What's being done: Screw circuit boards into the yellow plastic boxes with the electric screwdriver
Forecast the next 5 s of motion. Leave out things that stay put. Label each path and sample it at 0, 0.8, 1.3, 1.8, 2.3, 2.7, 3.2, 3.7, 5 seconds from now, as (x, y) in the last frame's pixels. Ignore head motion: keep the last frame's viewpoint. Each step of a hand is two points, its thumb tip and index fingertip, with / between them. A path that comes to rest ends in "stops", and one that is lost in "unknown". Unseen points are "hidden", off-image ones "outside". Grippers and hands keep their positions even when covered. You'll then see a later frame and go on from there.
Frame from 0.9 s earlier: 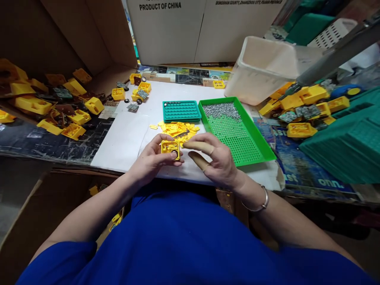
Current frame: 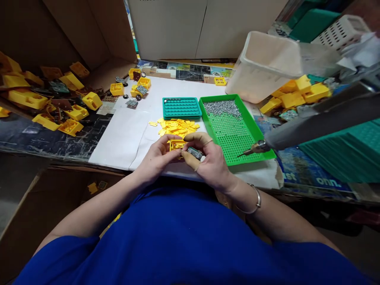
yellow plastic box: (177, 146) (175, 146) (174, 146) (175, 150) (176, 153) (177, 152) (179, 147) (186, 153) (207, 153)
small green circuit board: (195, 154) (188, 150) (179, 165) (177, 162) (177, 153) (176, 151) (178, 148) (186, 152) (207, 152)
grey electric screwdriver: (327, 117) (327, 117) (327, 117) (327, 117) (327, 117) (327, 117) (327, 117) (347, 78) (370, 55)
left hand: (186, 153)/(182, 141) (181, 151)/(181, 138) (181, 151)/(179, 138) (180, 154)/(182, 142) (173, 154)/(184, 143) (177, 154)/(185, 143) (180, 152)/(188, 143) (185, 152)/(191, 143) (208, 152)/(211, 145)
right hand: (183, 152)/(184, 140) (188, 155)/(188, 151) (188, 169)/(178, 169) (186, 166)/(177, 164) (180, 153)/(176, 149) (179, 151)/(176, 148) (178, 150)/(182, 149) (312, 105)/(293, 89) (299, 79)/(288, 82)

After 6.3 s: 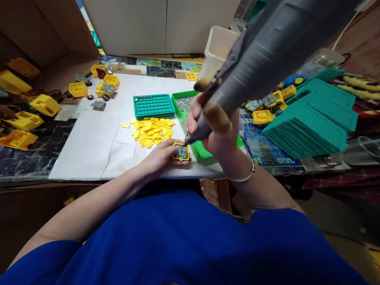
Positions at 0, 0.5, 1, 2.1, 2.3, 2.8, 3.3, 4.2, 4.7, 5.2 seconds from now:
yellow plastic box: (181, 152) (149, 157) (139, 156) (143, 150) (144, 152) (147, 156) (141, 155) (148, 157) (132, 162) (136, 166)
grey electric screwdriver: (261, 59) (273, 98) stops
left hand: (181, 152)/(185, 144) (154, 153)/(155, 149) (137, 150)/(145, 147) (156, 157)/(145, 140) (155, 154)/(149, 141) (147, 148)/(148, 147) (135, 146)/(142, 145) (146, 150)/(149, 149) (132, 157)/(134, 153) (137, 160)/(141, 156)

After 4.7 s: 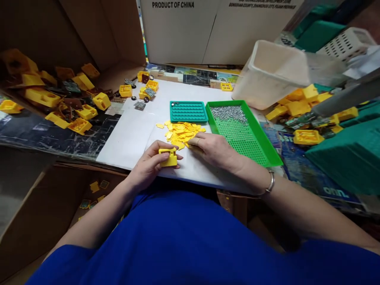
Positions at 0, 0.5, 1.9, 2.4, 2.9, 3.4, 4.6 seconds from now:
yellow plastic box: (169, 158) (171, 161) (179, 154) (179, 154) (182, 158) (182, 154) (184, 155)
small flat yellow cover: hidden (184, 153) (189, 148) (196, 151) (190, 153) stops
left hand: (171, 153)/(171, 149) (176, 156)/(175, 153) (183, 150)/(184, 146) (183, 149)/(183, 146) (188, 153)/(188, 151) (186, 149)/(186, 146) (188, 153)/(189, 146)
right hand: (190, 146)/(189, 147) (192, 148)/(185, 149) (187, 154)/(190, 155) (197, 153)/(193, 151) (194, 159)/(191, 164) (196, 153)/(194, 151) (196, 153)/(194, 153)

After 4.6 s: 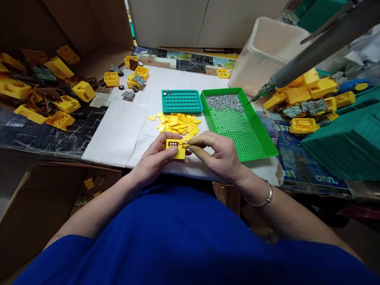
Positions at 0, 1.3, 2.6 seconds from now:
yellow plastic box: (176, 150) (198, 152) (209, 146)
grey electric screwdriver: (327, 46) (327, 46) outside
small flat yellow cover: (185, 146) (199, 148) (209, 142)
left hand: (180, 148)/(181, 140) (209, 150)/(202, 147) (216, 144)/(212, 142)
right hand: (190, 147)/(187, 147) outside/(340, 56) (317, 70)/(286, 83)

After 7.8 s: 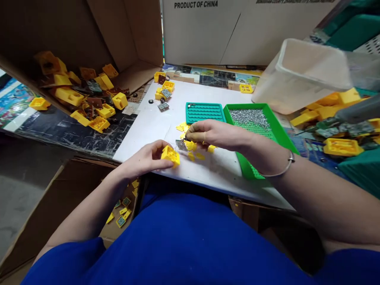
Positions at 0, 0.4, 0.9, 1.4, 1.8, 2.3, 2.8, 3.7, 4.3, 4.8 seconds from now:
yellow plastic box: (170, 156) (178, 158) (181, 165) (180, 161) (160, 158) (151, 158) (149, 154) (152, 162) (170, 160) (175, 156)
small green circuit board: (181, 145) (187, 147) (186, 151) (190, 147) (179, 149) (172, 150) (169, 145) (159, 147) (180, 148) (181, 144)
left hand: (177, 163)/(171, 154) (183, 168)/(180, 155) (182, 177)/(182, 162) (181, 178)/(182, 155) (154, 166)/(165, 148) (142, 163)/(157, 150) (140, 159)/(156, 145) (156, 172)/(154, 155) (179, 173)/(173, 152) (186, 160)/(178, 147)
right hand: (183, 138)/(189, 142) (193, 143)/(196, 146) (195, 141)/(196, 144) (198, 149)/(189, 139) (182, 162)/(176, 159) (172, 156)/(166, 145) (172, 152)/(170, 147) (176, 159)/(178, 157) (178, 164)/(176, 163) (194, 157)/(181, 150)

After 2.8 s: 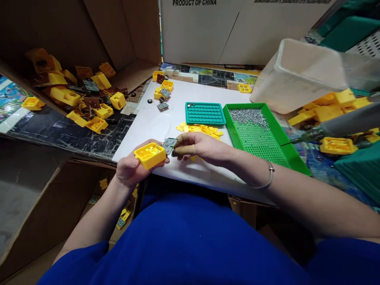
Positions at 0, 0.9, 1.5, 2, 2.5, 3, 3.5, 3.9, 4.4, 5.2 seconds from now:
yellow plastic box: (150, 155) (153, 164) (172, 161) (176, 157) (186, 161) (193, 155) (189, 150) (190, 156) stops
small green circuit board: (170, 146) (159, 148) (181, 149) (182, 144) (198, 152) (214, 166) (193, 171) (201, 170) (191, 161) (190, 156)
left hand: (142, 161)/(157, 146) (157, 174)/(155, 156) (181, 174)/(174, 153) (188, 162)/(179, 147) (199, 168)/(193, 154) (202, 163)/(202, 146) (198, 155)/(193, 142) (196, 159)/(196, 147) (189, 160)/(198, 148) (191, 158)/(200, 148)
right hand: (173, 153)/(171, 148) (176, 159)/(179, 158) (180, 165)/(177, 164) (196, 157)/(183, 151) (203, 158)/(189, 151) (201, 164)/(196, 156) (206, 177)/(188, 168) (204, 172)/(197, 171) (194, 158)/(190, 157) (196, 152)/(190, 150)

